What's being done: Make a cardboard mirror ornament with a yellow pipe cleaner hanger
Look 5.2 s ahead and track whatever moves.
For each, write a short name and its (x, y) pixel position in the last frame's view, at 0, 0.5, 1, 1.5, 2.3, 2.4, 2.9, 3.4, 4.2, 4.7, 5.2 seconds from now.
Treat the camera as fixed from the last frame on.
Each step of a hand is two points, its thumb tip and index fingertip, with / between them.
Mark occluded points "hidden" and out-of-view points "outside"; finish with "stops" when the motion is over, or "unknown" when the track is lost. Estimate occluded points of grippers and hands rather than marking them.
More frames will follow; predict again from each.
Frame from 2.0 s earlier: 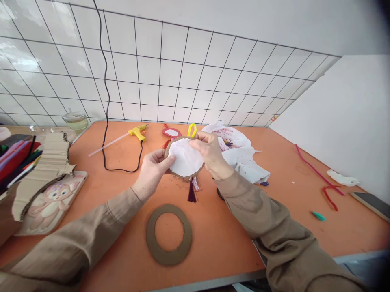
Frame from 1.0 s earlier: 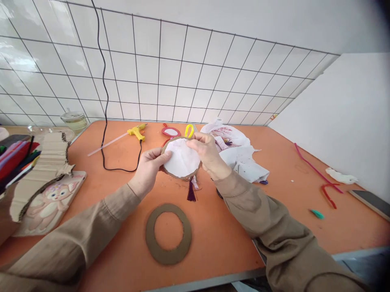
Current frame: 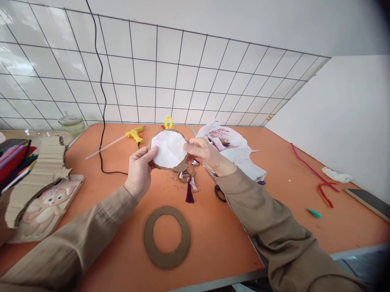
white-faced cardboard disc with yellow loop: (169, 149) (168, 146) (166, 153) (164, 152) (146, 165) (147, 171) (163, 185) (163, 184) (162, 181) (165, 181) (166, 180)
brown cardboard ring: (167, 237) (167, 237) (167, 237) (167, 237) (169, 250) (166, 244) (162, 187) (161, 186) (160, 181) (163, 181) (164, 181)
left hand: (160, 147)/(155, 156) (163, 146)/(159, 155) (160, 143)/(151, 157) (157, 141)/(152, 152) (138, 156)/(139, 158) (141, 161)/(142, 163) (151, 171)/(152, 178) (144, 165)/(156, 174) (159, 175)/(157, 175) (161, 179)/(159, 176) (162, 180)/(162, 171)
right hand: (179, 144)/(184, 155) (173, 158)/(182, 160) (170, 165)/(178, 165) (165, 166)/(172, 168) (173, 219)/(171, 217) (171, 210)/(170, 209) (175, 174)/(174, 172) (175, 173)/(175, 171) (168, 171)/(172, 166) (164, 175)/(168, 174) (163, 166)/(174, 171)

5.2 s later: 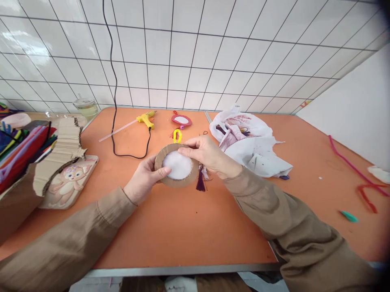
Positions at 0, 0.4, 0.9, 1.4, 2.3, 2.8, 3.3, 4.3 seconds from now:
white-faced cardboard disc with yellow loop: (177, 165) (177, 166) (174, 168) (175, 176) (170, 169) (166, 167) (167, 168) (158, 168)
brown cardboard ring: (177, 165) (176, 166) (173, 166) (173, 176) (168, 167) (164, 167) (165, 169) (157, 168)
yellow hot glue gun: (145, 119) (145, 119) (145, 119) (145, 119) (144, 119) (144, 120) (141, 106) (206, 121)
left hand: (173, 165)/(173, 156) (175, 166)/(173, 158) (172, 163)/(170, 163) (172, 165)/(174, 171) (166, 166)/(165, 168) (161, 158)/(165, 159) (162, 159)/(166, 162) (155, 158)/(158, 162)
right hand: (175, 151)/(186, 157) (174, 151)/(191, 157) (173, 158)/(186, 162) (178, 144)/(184, 151) (147, 120)/(151, 118) (141, 126)/(143, 122) (137, 110)/(139, 105) (209, 130)/(199, 132)

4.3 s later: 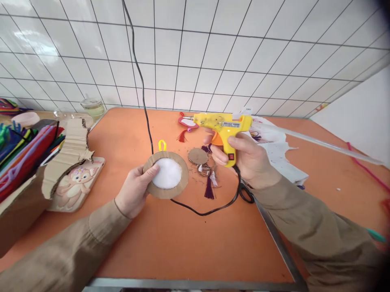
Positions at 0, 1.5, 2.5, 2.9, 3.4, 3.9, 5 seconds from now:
white-faced cardboard disc with yellow loop: (166, 174) (170, 162) (151, 144) (173, 170) stops
brown cardboard ring: (166, 174) (169, 162) (150, 145) (171, 170) (172, 170) (172, 170) (172, 166)
yellow hot glue gun: (223, 128) (213, 147) (213, 150) (217, 152) (213, 156) (213, 158) (222, 167)
left hand: (164, 164)/(166, 167) (171, 153)/(168, 157) (147, 139)/(147, 139) (177, 161)/(169, 163) (175, 175)/(170, 158) (175, 184)/(174, 150) (149, 148)/(179, 151)
right hand: (225, 138)/(213, 139) (205, 159)/(198, 159) (204, 155)/(201, 151) (202, 160)/(200, 161) (200, 163)/(197, 164) (199, 164)/(199, 168) (206, 180)/(198, 175)

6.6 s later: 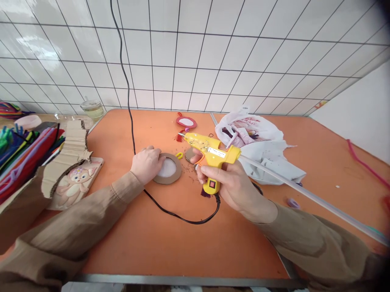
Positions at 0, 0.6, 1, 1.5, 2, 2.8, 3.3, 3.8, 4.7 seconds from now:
white-faced cardboard disc with yellow loop: (166, 168) (166, 168) (166, 168) (166, 168) (166, 168) (172, 174) (172, 174) (172, 174) hidden
brown cardboard ring: (166, 169) (166, 169) (165, 168) (165, 168) (165, 169) (172, 175) (172, 176) (170, 173) (156, 180)
yellow hot glue gun: (213, 154) (212, 155) (212, 155) (211, 156) (209, 157) (207, 158) (203, 157) (204, 158) (218, 167)
left hand: (162, 155)/(160, 159) (157, 156)/(158, 160) (157, 156)/(158, 159) (158, 156)/(157, 159) (153, 152)/(156, 155) (165, 159)/(156, 170) (165, 165)/(161, 165) (159, 160)/(159, 164) (181, 171)/(186, 175)
right hand: (199, 167)/(197, 163) (198, 168)/(197, 165) (198, 169)/(196, 165) (199, 169)/(197, 165) (197, 170)/(194, 166) (194, 170)/(192, 166) (191, 169)/(191, 167) (191, 169)/(191, 168) (206, 185)/(202, 183)

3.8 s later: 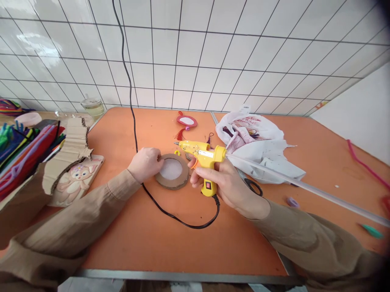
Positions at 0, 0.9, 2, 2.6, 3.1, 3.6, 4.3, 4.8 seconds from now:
brown cardboard ring: (171, 170) (158, 176) (155, 184) (158, 186) (159, 186) (158, 185) stops
yellow hot glue gun: (205, 157) (219, 165) (211, 179) (210, 181) (211, 180) (210, 182) (209, 185) (211, 182)
left hand: (159, 159)/(159, 163) (182, 169)/(187, 173) (184, 175)/(188, 174) (185, 178)/(195, 173) (184, 179)/(195, 174) (185, 178)/(195, 172) (186, 179)/(194, 169) (183, 177)/(193, 173)
right hand: (192, 167)/(192, 166) (207, 182)/(202, 181) (193, 195)/(197, 201) (193, 194)/(210, 203) (194, 194)/(207, 201) (193, 195)/(210, 202) (191, 200)/(211, 205) (194, 193)/(213, 202)

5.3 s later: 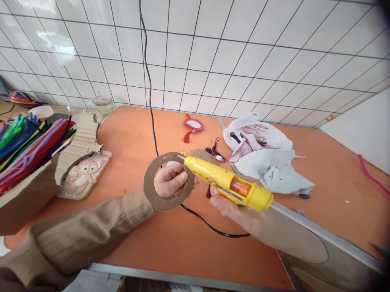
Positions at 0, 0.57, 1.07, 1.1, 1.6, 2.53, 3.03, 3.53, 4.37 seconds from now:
brown cardboard ring: (169, 181) (164, 177) (158, 171) (157, 171) (157, 172) (154, 171) (152, 169) (149, 166) (149, 161)
yellow hot glue gun: (227, 181) (226, 178) (231, 178) (231, 178) (225, 179) (224, 181) (223, 182) (220, 186) (219, 196)
left hand: (190, 175)/(191, 181) (190, 172)/(187, 175) (183, 166)/(183, 165) (182, 166)/(182, 165) (182, 166)/(178, 166) (175, 162)/(175, 158) (179, 160)/(180, 153) (172, 154)/(172, 152) (171, 151)/(167, 148)
right hand: (207, 191)/(222, 205) (205, 189)/(213, 197) (208, 189)/(220, 199) (207, 189)/(220, 199) (205, 192)/(222, 200) (207, 192)/(221, 203) (206, 195)/(216, 202) (203, 199)/(222, 206) (201, 215)/(223, 218)

